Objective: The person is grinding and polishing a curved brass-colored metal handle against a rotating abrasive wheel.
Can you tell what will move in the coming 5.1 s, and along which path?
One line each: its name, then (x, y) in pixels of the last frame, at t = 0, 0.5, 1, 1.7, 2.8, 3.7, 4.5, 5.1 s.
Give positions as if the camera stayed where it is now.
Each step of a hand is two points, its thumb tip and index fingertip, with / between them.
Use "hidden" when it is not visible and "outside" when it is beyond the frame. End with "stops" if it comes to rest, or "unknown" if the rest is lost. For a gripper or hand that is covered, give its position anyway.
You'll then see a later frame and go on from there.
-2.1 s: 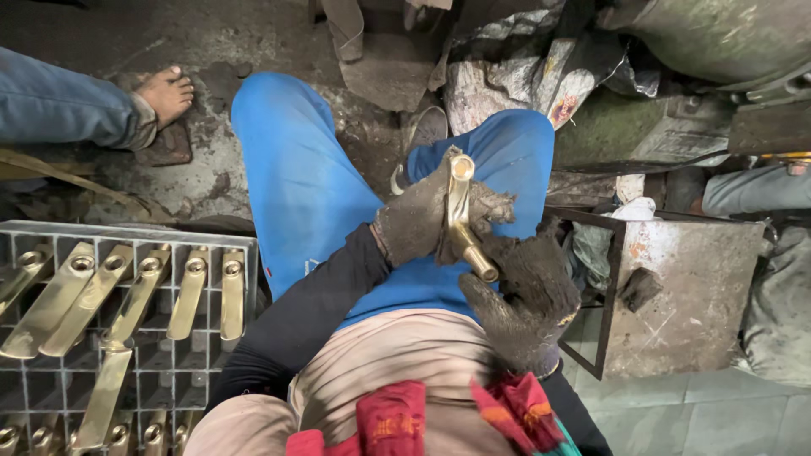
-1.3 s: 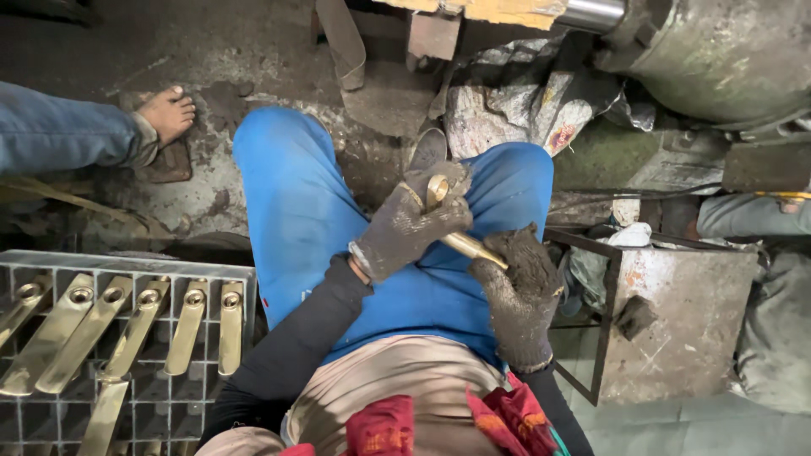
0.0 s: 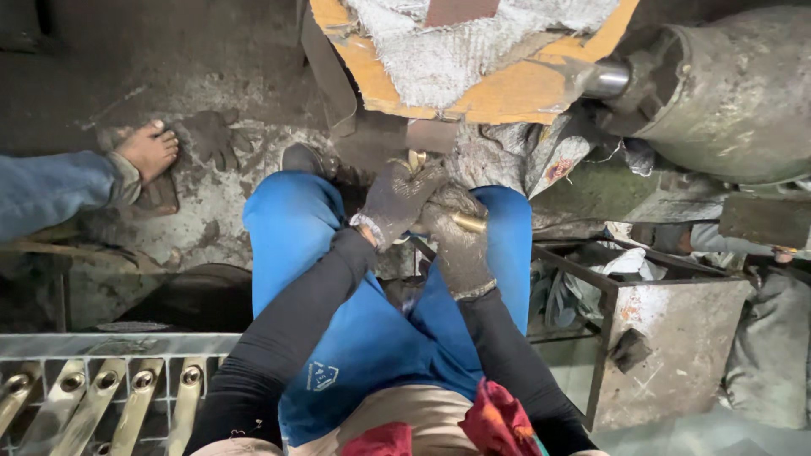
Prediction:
brass lever handle: (444, 203) (445, 199) (441, 226) (452, 211) (519, 452) (597, 438) outside (487, 367)
left hand: (442, 184)/(430, 186) (434, 170)/(427, 180) (439, 204)/(445, 197) (426, 181)/(422, 177) outside/(564, 425) outside/(697, 432) outside/(642, 419) (500, 340)/(493, 301)
right hand: (431, 219)/(422, 208) (436, 201)/(420, 195) (427, 240)/(430, 225) (419, 227)/(417, 204) (474, 417)/(486, 401) (537, 402)/(558, 389) (573, 418)/(591, 394) (482, 346)/(474, 327)

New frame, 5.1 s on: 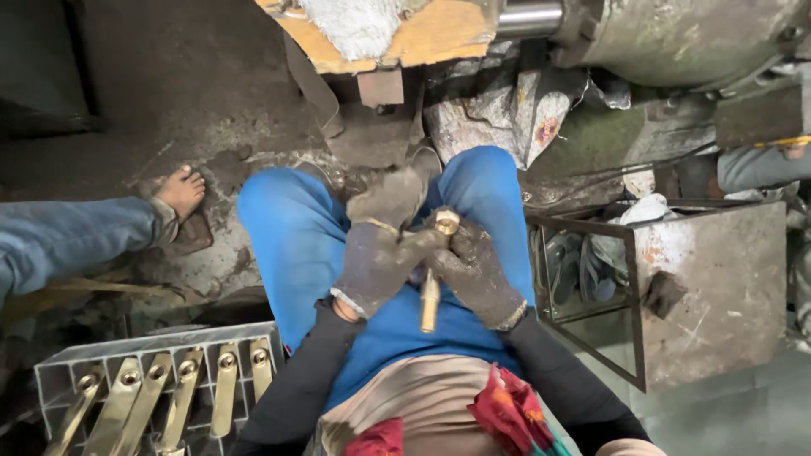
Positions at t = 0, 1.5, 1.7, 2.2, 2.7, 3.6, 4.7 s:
brass lever handle: (433, 272) (375, 188) (382, 188) (386, 196) (433, 275) (451, 304) (435, 262)
left hand: (434, 237)/(424, 206) (359, 151)/(366, 129) (375, 144)/(380, 142) (377, 165)/(383, 157) (414, 245)/(420, 227) (429, 274)/(436, 256) (392, 217)/(400, 198)
right hand: (426, 254)/(418, 240) (370, 165)/(371, 145) (379, 162)/(393, 161) (385, 160)/(382, 154) (423, 250)/(431, 233) (436, 281)/(439, 252) (427, 248)/(418, 235)

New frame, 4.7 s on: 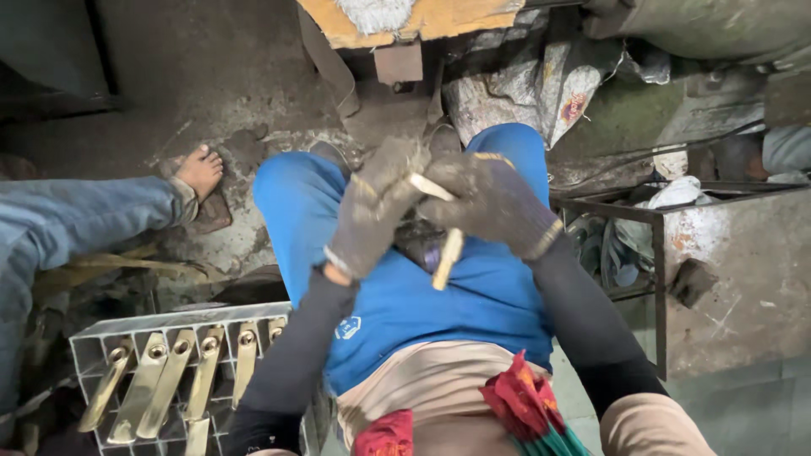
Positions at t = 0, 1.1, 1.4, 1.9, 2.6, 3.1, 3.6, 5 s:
brass lever handle: (450, 234) (412, 125) (408, 129) (393, 122) (542, 323) (481, 281) (390, 164) (415, 109)
left hand: (409, 188)/(417, 169) (396, 110)/(400, 119) (388, 116)/(393, 124) (374, 97)/(377, 104) (498, 294)/(514, 265) (399, 242)/(448, 225) (339, 122)/(345, 124) (396, 109)/(389, 106)
right hand: (443, 220)/(434, 207) (410, 110)/(402, 103) (404, 112)/(396, 108) (392, 96)/(380, 99) (531, 366)/(499, 320) (497, 275)/(490, 256) (425, 136)/(414, 130) (429, 115)/(422, 104)

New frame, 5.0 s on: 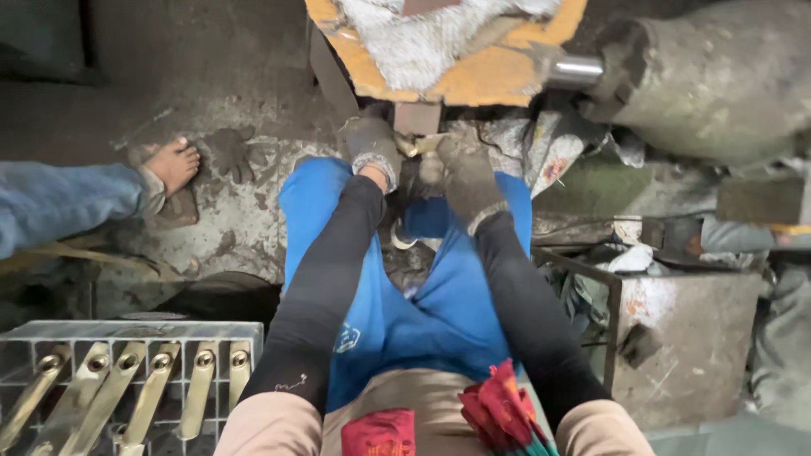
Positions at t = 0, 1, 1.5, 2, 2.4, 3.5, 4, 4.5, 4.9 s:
brass lever handle: (413, 146) (434, 363) (400, 172) (391, 161) (389, 148) (525, 410) (513, 367) (463, 319) (392, 198)
left hand: (392, 137)/(384, 132) (385, 350)/(377, 278) (362, 163)/(354, 139) (360, 144)/(354, 131) (362, 126)/(365, 125) (478, 405)/(478, 353) (469, 366)/(469, 318) (414, 317)/(420, 288) (353, 180)/(357, 167)
right hand: (430, 161)/(426, 149) (466, 307)/(466, 285) (385, 165)/(377, 144) (398, 176)/(399, 176) (403, 154)/(406, 152) (637, 379)/(564, 343) (609, 340)/(542, 302) (542, 271)/(478, 242) (390, 172)/(380, 169)

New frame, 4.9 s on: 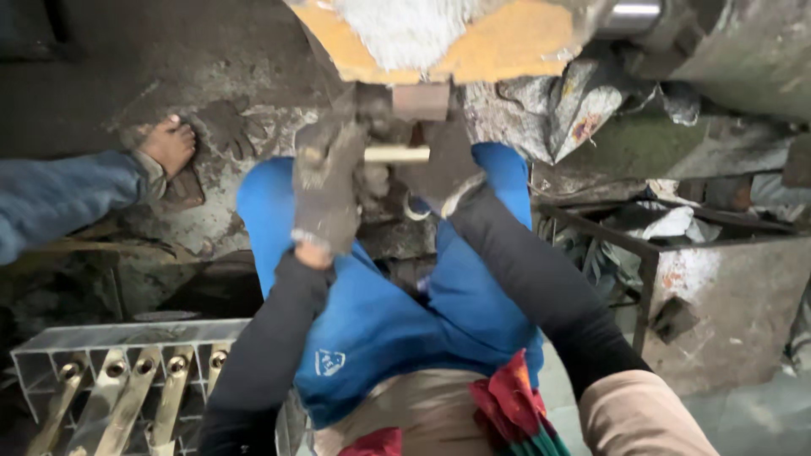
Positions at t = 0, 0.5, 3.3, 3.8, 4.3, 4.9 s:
brass lever handle: (399, 155) (393, 96) (420, 89) (474, 215) (506, 286) (432, 164)
dark polishing compound block: (672, 319) (672, 319) hidden (707, 277) (682, 315) (682, 315)
left hand: (351, 137)/(355, 120) (382, 88)/(386, 84) (414, 108)/(412, 91) (467, 231)/(471, 192) (491, 280)/(509, 254) (426, 169)/(426, 146)
right hand: (395, 124)/(383, 119) (404, 101)/(420, 73) (450, 117)/(444, 106) (670, 263)/(682, 270) (549, 314)/(544, 290) (431, 196)/(422, 182)

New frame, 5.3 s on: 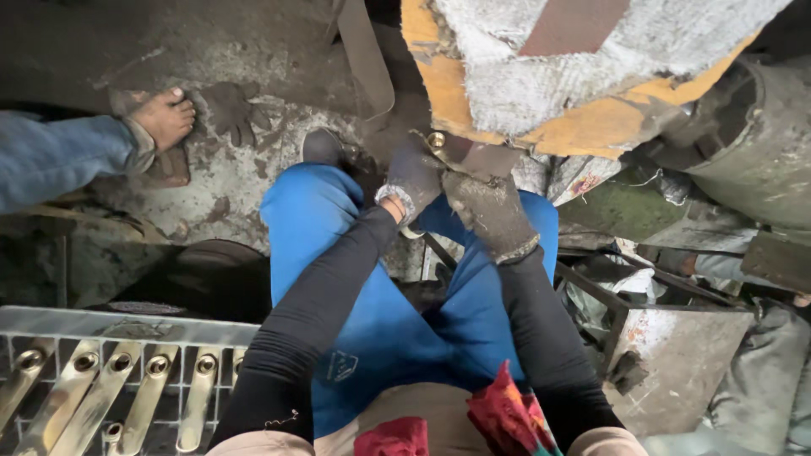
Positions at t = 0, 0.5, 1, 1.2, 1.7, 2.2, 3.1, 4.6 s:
brass lever handle: (451, 157) (424, 135) (444, 152) (432, 146) (440, 152) (471, 283) (441, 177) (481, 362)
left hand: (437, 171)/(437, 168) (411, 152)/(408, 142) (432, 154)/(419, 144) (428, 174)/(422, 163) (427, 161)/(417, 153) (445, 259)/(449, 246) (433, 193)/(425, 189) (476, 341)/(483, 309)
right hand: (456, 184)/(450, 171) (428, 167)/(423, 159) (444, 185)/(434, 159) (446, 191)/(434, 168) (443, 183)/(436, 168) (447, 327)/(460, 300) (457, 210)/(454, 186) (459, 404)/(461, 350)

